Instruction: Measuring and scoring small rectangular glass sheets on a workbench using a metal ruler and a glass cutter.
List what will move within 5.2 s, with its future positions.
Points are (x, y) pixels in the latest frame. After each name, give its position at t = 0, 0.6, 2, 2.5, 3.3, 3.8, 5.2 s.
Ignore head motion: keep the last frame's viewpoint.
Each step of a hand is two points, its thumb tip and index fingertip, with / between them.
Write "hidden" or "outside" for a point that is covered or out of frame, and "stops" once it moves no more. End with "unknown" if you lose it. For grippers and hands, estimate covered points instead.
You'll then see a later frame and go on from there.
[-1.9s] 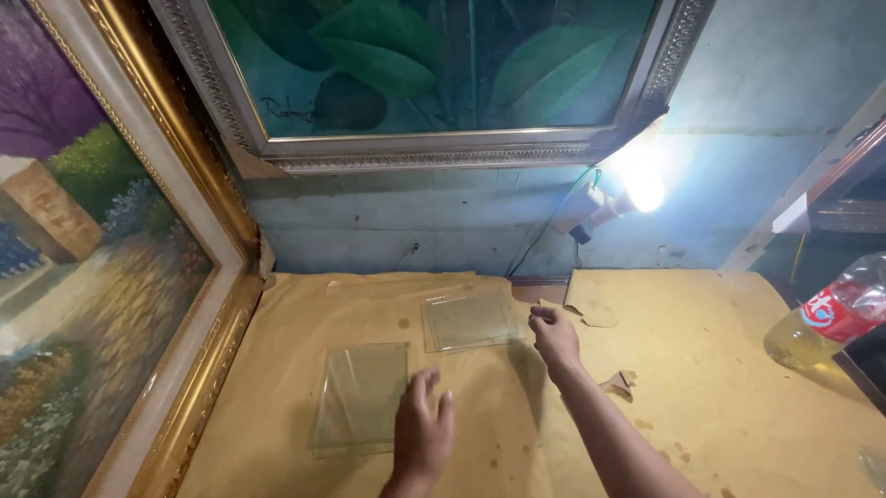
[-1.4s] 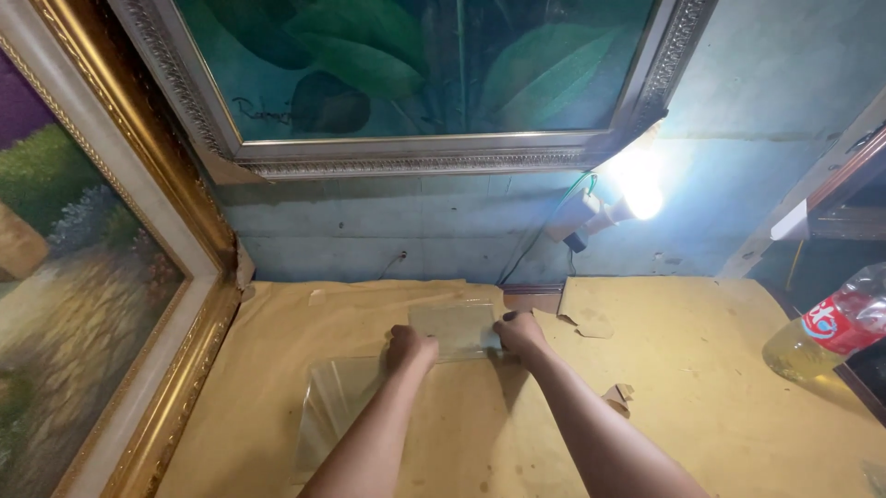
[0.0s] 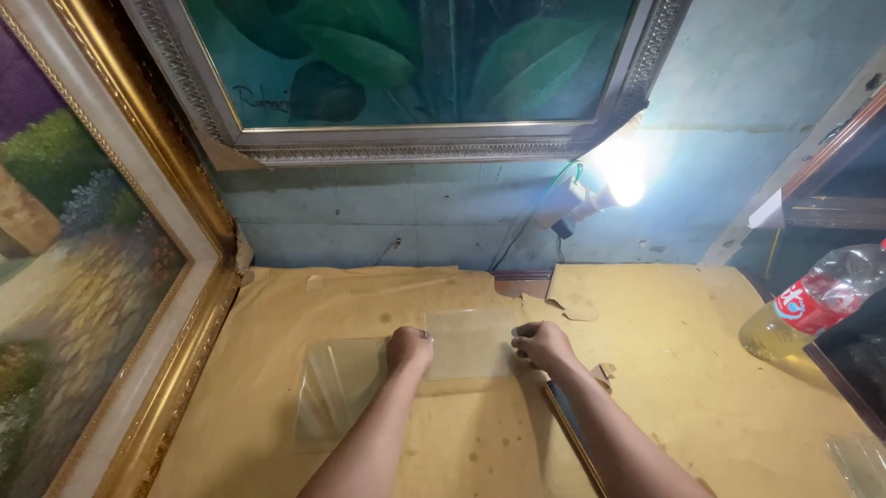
single clear glass sheet: (339, 389) (339, 389) (339, 389) (339, 389) (343, 404) (339, 404) outside
left hand: (427, 343)/(431, 341) (437, 334)/(429, 338) outside outside outside outside outside
right hand: (514, 343)/(516, 335) (519, 339)/(519, 330) outside (377, 455)/(392, 456) (380, 444)/(390, 446) (364, 444)/(374, 447) outside

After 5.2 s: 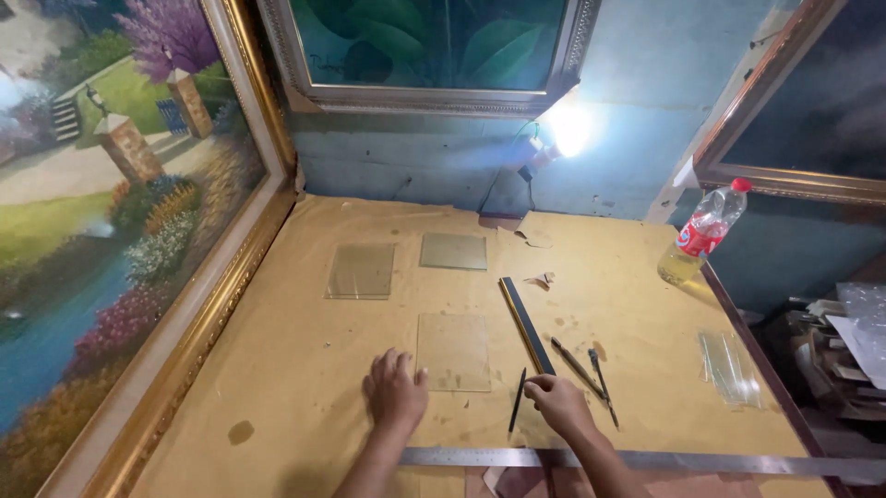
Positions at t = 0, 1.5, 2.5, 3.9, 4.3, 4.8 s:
long steel ruler: (648, 461) (657, 416) (657, 411) (634, 397) stops
thin black pen: (516, 400) (516, 400) (516, 400) (516, 400) (517, 378) (512, 375)
left hand: (422, 374)/(411, 361) (440, 373)/(419, 361) stops
right hand: (526, 384)/(523, 387) (569, 399)/(570, 394) (549, 382)/(545, 374) (510, 344)/(508, 341) (517, 367)/(509, 345) (502, 356)/(502, 336)

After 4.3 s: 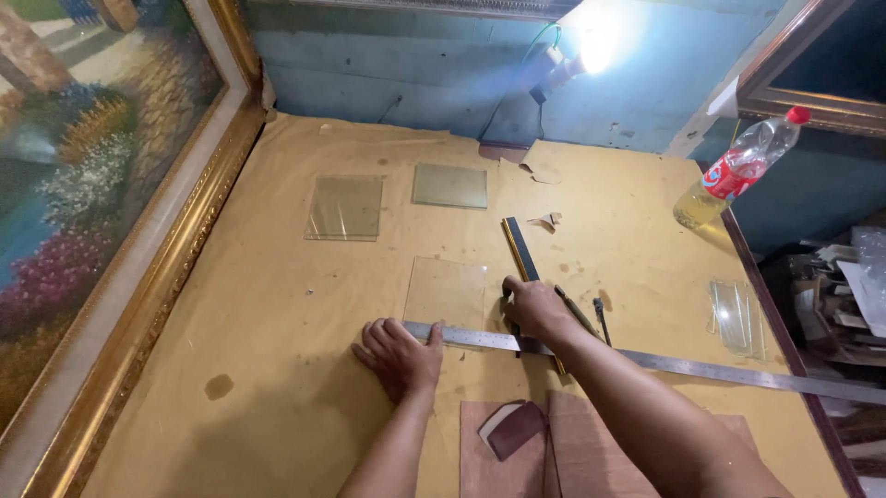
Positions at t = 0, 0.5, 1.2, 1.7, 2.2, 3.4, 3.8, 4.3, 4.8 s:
thin black pen: (516, 329) (512, 328) (527, 315) (538, 292) (511, 321) stops
right hand: (517, 318)/(508, 294) (502, 307)/(502, 285) (524, 295)/(524, 287) (549, 300)/(553, 281) (491, 320)/(486, 316) stops

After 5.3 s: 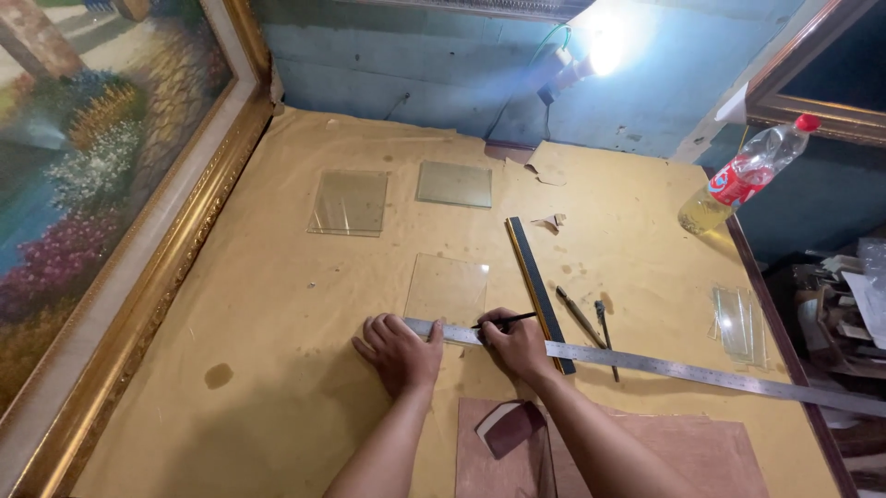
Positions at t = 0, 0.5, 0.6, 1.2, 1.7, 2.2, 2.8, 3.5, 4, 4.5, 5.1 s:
single clear glass sheet: (447, 296) (447, 296) (447, 296) (447, 296) (447, 296) (447, 296) (447, 296) (447, 296) (447, 296) (444, 308) (426, 343)
thin black pen: (505, 320) (505, 318) (505, 318) (504, 318) (504, 318) (501, 311) (501, 309) (516, 305) (543, 356) (548, 343) (528, 330)
left hand: (436, 329)/(397, 321) (436, 329)/(398, 323) (435, 329)/(398, 323) (435, 329)/(397, 321) (436, 329)/(398, 323) (435, 328)/(398, 321) (435, 329)/(398, 321) (435, 327)/(399, 320) (432, 321)/(400, 321) (459, 363)/(441, 321) (434, 389)/(417, 353)
right hand: (489, 323)/(482, 318) (488, 323)/(482, 318) (489, 322)/(483, 317) (489, 320)/(482, 315) (485, 322)/(480, 318) (483, 321)/(478, 319) (484, 318)/(479, 315) (496, 308)/(489, 304) (536, 353)/(524, 329) (536, 328)/(528, 314) (532, 332)/(507, 314)

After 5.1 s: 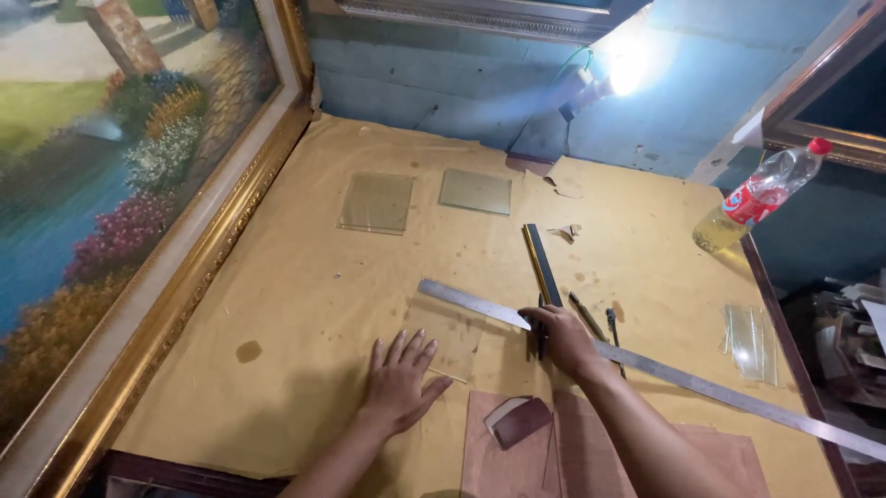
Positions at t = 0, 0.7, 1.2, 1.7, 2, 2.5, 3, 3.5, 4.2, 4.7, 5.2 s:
long steel ruler: (653, 368) (639, 358) (638, 353) (638, 353) (638, 353) (638, 353) (638, 353) (638, 353) (638, 353) (639, 366) (651, 412)
thin black pen: (540, 329) (531, 312) (510, 276) (513, 275) (510, 278) (508, 279) (508, 277) (507, 276) (505, 280) (537, 331) (540, 391)
left hand: (449, 375)/(433, 343) (440, 298)/(412, 291) (438, 293)/(413, 288) (445, 295)/(413, 286) (445, 297)/(413, 285) (444, 297)/(414, 286) (445, 298)/(414, 285) (445, 298)/(413, 286) (445, 297)/(412, 287) (442, 294)/(411, 283) (447, 332)/(448, 324)
right hand: (544, 331)/(521, 313) (527, 315)/(516, 303) (500, 283)/(494, 279) (501, 283)/(499, 280) (496, 289)/(494, 290) (495, 291)/(493, 291) (496, 289)/(494, 290) (492, 290)/(492, 290) (494, 289)/(494, 290) (527, 340)/(530, 322) (540, 400)/(520, 382)

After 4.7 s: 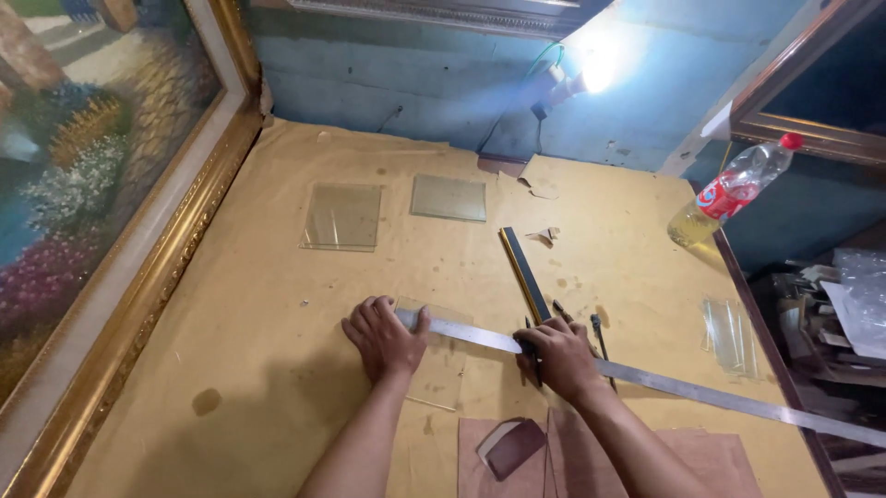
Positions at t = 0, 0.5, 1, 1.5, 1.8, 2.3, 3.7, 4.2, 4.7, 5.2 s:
single clear glass sheet: (426, 353) (426, 349) (445, 314) (445, 310) (442, 311) (432, 324) stops
long steel ruler: (637, 376) (652, 425) (669, 423) stops
thin black pen: (533, 353) (540, 417) (560, 371) stops
black and gold frame moulding strip: (533, 300) (533, 300) (534, 304) (520, 282) (484, 310) (450, 310) (451, 322) stops
left hand: (426, 313)/(391, 304) (435, 359)/(435, 347) (476, 336)/(462, 313) (452, 344)/(453, 316) (456, 345)/(455, 313) (443, 353)/(440, 322) (464, 329)/(452, 289) (469, 363)/(457, 292) stops
right hand: (519, 355)/(521, 336) (538, 421)/(516, 403) (548, 380)/(550, 368) (526, 343)/(533, 343) (469, 358)/(483, 374) (448, 390)/(467, 353) (474, 413)/(476, 363) (480, 418)/(482, 390) (477, 417)/(476, 391) (476, 417)/(474, 390)

